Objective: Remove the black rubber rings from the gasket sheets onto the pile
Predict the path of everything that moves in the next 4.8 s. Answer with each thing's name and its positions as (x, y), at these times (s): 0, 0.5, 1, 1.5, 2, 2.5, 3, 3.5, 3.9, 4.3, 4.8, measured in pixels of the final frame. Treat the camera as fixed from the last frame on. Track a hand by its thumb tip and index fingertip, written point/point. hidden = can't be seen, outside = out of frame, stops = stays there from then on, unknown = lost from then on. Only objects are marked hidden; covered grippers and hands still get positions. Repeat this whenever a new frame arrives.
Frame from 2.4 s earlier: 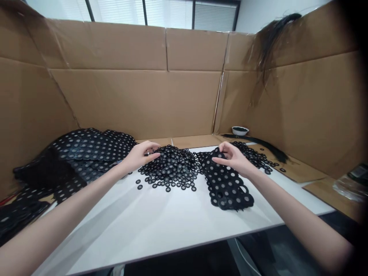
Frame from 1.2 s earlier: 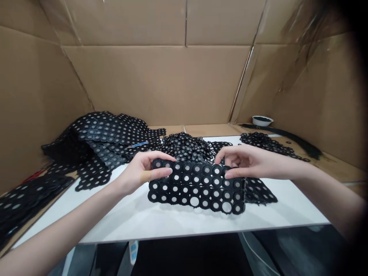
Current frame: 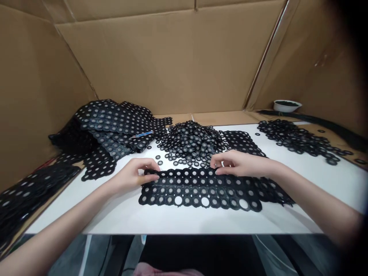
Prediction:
blue craft knife: (143, 134) (143, 134) (147, 134) (149, 134) (148, 134) (174, 157) (177, 170) (176, 176) stops
left hand: (159, 177)/(159, 173) (159, 180)/(157, 177) (146, 136)/(143, 135) (146, 138)/(145, 134) (146, 137)/(141, 137) (187, 164)/(183, 160) (184, 174)/(183, 175) (185, 179)/(183, 180) (188, 179)/(182, 181) stops
right hand: (217, 172)/(216, 173) (193, 176)/(191, 172) (188, 179)/(187, 177) (190, 176)/(184, 176) (198, 178)/(191, 173) (201, 180)/(195, 172) (197, 175)/(197, 175) (198, 175)/(197, 174) (199, 175)/(197, 175) (199, 175)/(198, 176) (201, 178)/(197, 174)

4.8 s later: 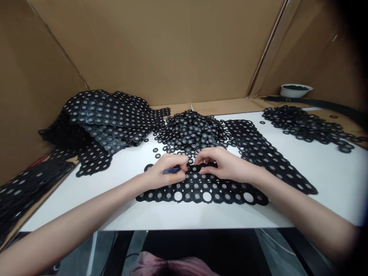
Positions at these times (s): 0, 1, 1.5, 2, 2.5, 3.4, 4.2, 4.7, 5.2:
black perforated rubber gasket sheet: (201, 186) (202, 183) (201, 182) (201, 182) (201, 181) (202, 180) stops
blue craft knife: (173, 170) (169, 171) (170, 168) (169, 168) (169, 167) (168, 166) (167, 165) (166, 164) (194, 157)
left hand: (187, 173)/(181, 175) (183, 171)/(179, 174) (183, 170)/(178, 172) (183, 170)/(178, 171) (183, 169)/(177, 170) (182, 167)/(176, 168) (181, 166)/(176, 166) (181, 165)/(176, 165) (210, 161)/(202, 160)
right hand: (200, 171)/(197, 167) (220, 177)/(217, 165) (234, 172)/(228, 165) (249, 175)/(237, 164) (256, 172)/(241, 164) (265, 193)/(242, 166) (264, 191)/(240, 165) (249, 184)/(232, 162) (248, 183)/(232, 161)

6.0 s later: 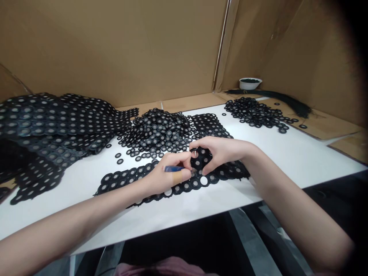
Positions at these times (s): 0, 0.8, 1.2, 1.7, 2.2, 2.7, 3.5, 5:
blue craft knife: (177, 169) (143, 175) (138, 186) (135, 189) (137, 188) (139, 187) (144, 190) (142, 192)
left hand: (192, 173)/(185, 174) (161, 178)/(154, 177) (154, 189)/(149, 190) (153, 191)/(148, 191) (155, 189)/(151, 189) (156, 189)/(152, 188) (161, 193)/(156, 193) (159, 199)/(154, 199)
right hand: (203, 176)/(190, 155) (204, 178)/(187, 156) (186, 174)/(185, 159) (185, 196)/(180, 169) (185, 195)/(180, 174) (196, 193)/(180, 175) (179, 192)/(169, 168) (181, 193)/(170, 175)

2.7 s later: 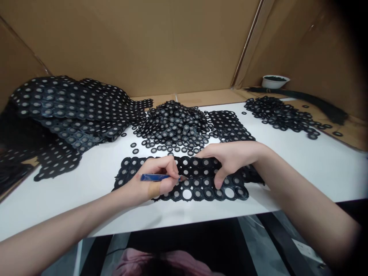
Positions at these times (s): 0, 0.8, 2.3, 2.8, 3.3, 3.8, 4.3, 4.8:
blue craft knife: (159, 178) (164, 181) (163, 183) (162, 183) (166, 183) (163, 180) (160, 173) (162, 176)
left hand: (177, 182)/(172, 180) (183, 187)/(176, 186) (181, 193)/(174, 192) (175, 191)/(172, 191) (177, 193)/(177, 190) (177, 189)/(173, 185) (175, 180)/(169, 175) (177, 185)/(172, 179)
right hand: (216, 191)/(198, 171) (200, 188)/(188, 162) (201, 189)/(189, 169) (199, 189)/(187, 168) stops

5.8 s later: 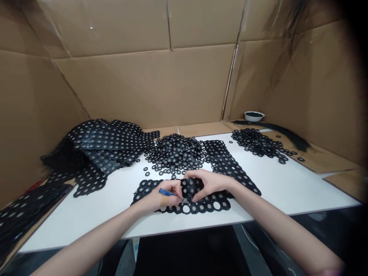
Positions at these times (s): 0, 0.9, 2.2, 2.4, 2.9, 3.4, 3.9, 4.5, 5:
black perforated rubber gasket sheet: (182, 196) (184, 194) (188, 196) (188, 195) (189, 192) (190, 191) stops
blue craft knife: (171, 194) (160, 181) (161, 189) stops
left hand: (180, 203)/(177, 199) (172, 186)/(168, 183) (174, 192)/(170, 192) (173, 192)/(171, 192) (173, 191)/(170, 191) (174, 192)/(172, 191) (174, 195)/(172, 195) stops
right hand: (195, 205)/(185, 185) (194, 198)/(183, 179) (192, 206)/(173, 177) (191, 202)/(174, 176) (191, 196)/(177, 175) (192, 195)/(179, 175) (192, 197)/(180, 176) (186, 201)/(179, 179) (186, 200)/(170, 174)

